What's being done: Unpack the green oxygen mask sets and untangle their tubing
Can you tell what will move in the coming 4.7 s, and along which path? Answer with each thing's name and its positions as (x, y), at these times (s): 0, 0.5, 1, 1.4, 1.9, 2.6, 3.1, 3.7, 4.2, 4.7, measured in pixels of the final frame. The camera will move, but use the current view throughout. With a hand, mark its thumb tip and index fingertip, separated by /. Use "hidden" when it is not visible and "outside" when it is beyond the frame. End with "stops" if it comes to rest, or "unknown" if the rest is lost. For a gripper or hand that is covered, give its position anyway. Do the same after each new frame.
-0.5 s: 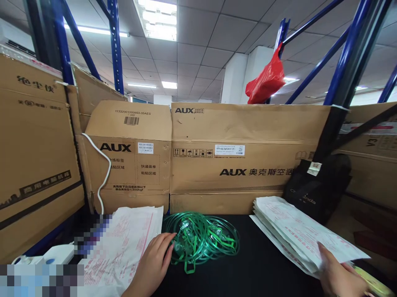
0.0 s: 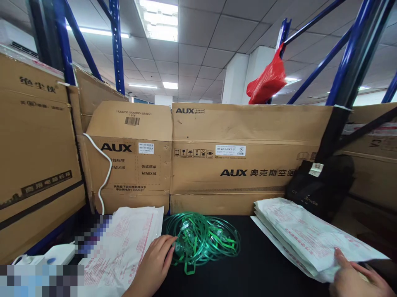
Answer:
white pouch with red print: hidden hidden (199, 240) (196, 239) (198, 243) (198, 250) (200, 248) (199, 248) (194, 255) (196, 252)
left hand: (173, 249)/(179, 238) (172, 247)/(177, 235) (175, 242)/(180, 240) (166, 237)/(162, 223) (164, 236)/(166, 230) (169, 242)/(168, 229) (167, 237)/(165, 227) (173, 246)/(171, 240) unknown

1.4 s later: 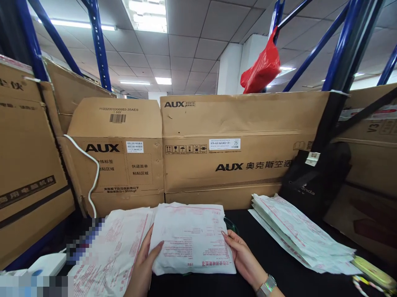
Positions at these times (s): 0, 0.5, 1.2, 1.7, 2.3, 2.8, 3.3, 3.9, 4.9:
white pouch with red print: (192, 238) (194, 242) (194, 249) (196, 248) (195, 247) (189, 255) (192, 252) (242, 208) (185, 259)
green oxygen mask with tubing: hidden hidden hidden hidden hidden hidden (179, 215) (181, 234) (181, 234)
left hand: (159, 238)/(156, 224) (157, 238)/(160, 231) (163, 244)/(162, 230) (160, 239)/(159, 228) (168, 247)/(166, 241) unknown
right hand: (224, 237)/(225, 236) (226, 234)/(226, 232) (227, 234)/(227, 234) (228, 233)/(228, 232) (229, 236)/(230, 232) (222, 239)/(220, 237) (223, 235)/(219, 235) (266, 220)/(265, 216) (230, 259)/(215, 254)

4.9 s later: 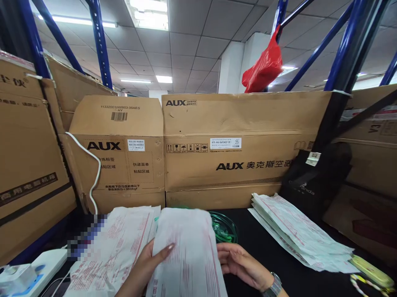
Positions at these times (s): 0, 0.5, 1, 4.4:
white pouch with red print: (185, 256) (194, 245) (114, 243) (121, 245)
crumpled white pouch with red print: (299, 225) (299, 225) (299, 225) (294, 215)
left hand: (172, 245)/(174, 241) (169, 252)/(170, 249) (86, 239)/(86, 240) (148, 245)/(140, 229)
right hand: (230, 256)/(215, 251) (233, 227)/(225, 226) (228, 230)/(220, 229) (303, 224)/(306, 227)

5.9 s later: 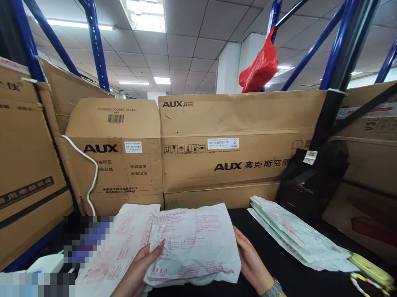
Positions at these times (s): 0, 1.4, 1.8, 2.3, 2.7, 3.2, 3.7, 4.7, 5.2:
crumpled white pouch with red print: (194, 245) (193, 248) (193, 247) (194, 249) (197, 252) (197, 257) (196, 255) (171, 229) (175, 237)
green oxygen mask with tubing: hidden hidden hidden hidden hidden hidden hidden (225, 227) (225, 236)
left hand: (165, 242)/(167, 241) (157, 238)/(165, 237) (159, 236)/(166, 234) (159, 237)/(167, 234) (159, 238)/(168, 236) (158, 241)/(165, 239) (157, 241)/(163, 237) (144, 231)/(144, 222) (146, 233)/(147, 226)
right hand: (231, 233)/(227, 228) (224, 240)/(223, 232) (226, 236)/(225, 224) (223, 241)/(219, 228) (224, 247)/(217, 241) (223, 268)/(214, 256) (221, 253)/(216, 247) (242, 224)/(238, 223) (228, 230)/(222, 229)

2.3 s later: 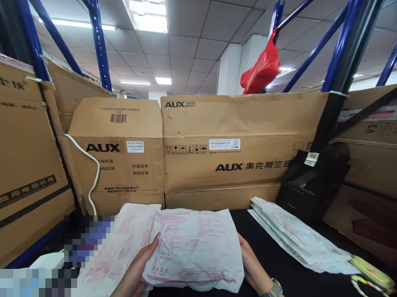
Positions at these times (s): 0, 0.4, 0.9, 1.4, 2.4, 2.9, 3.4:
crumpled white pouch with red print: (195, 249) (198, 252) (198, 257) (197, 255) (172, 229) (176, 237) (178, 238)
green oxygen mask with tubing: hidden hidden hidden hidden (226, 227) (226, 236) (229, 237)
left hand: (161, 237)/(168, 234) (161, 238)/(169, 236) (159, 240)/(166, 239) (159, 241)/(164, 237) (145, 230)/(145, 221) (148, 233)/(148, 226) (149, 233)/(149, 225)
right hand: (224, 241)/(220, 228) (225, 247)/(218, 242) (224, 269)/(215, 257) (222, 254)/(217, 248) (243, 225)/(239, 224) (229, 230)/(223, 229) (230, 232)/(225, 233)

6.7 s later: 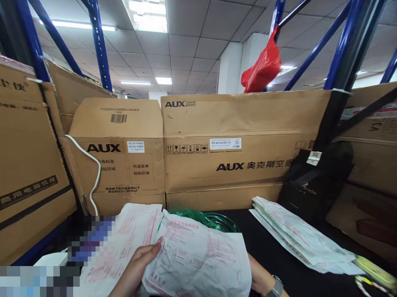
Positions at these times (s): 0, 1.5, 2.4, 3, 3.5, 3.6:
crumpled white pouch with red print: (198, 258) (139, 217) (181, 236) (185, 245) (194, 271) (194, 272)
left hand: (162, 242)/(168, 250) (107, 232)/(113, 216) (153, 234)/(157, 239) (152, 235)/(151, 229) (163, 245)/(162, 248) (162, 244)/(158, 253)

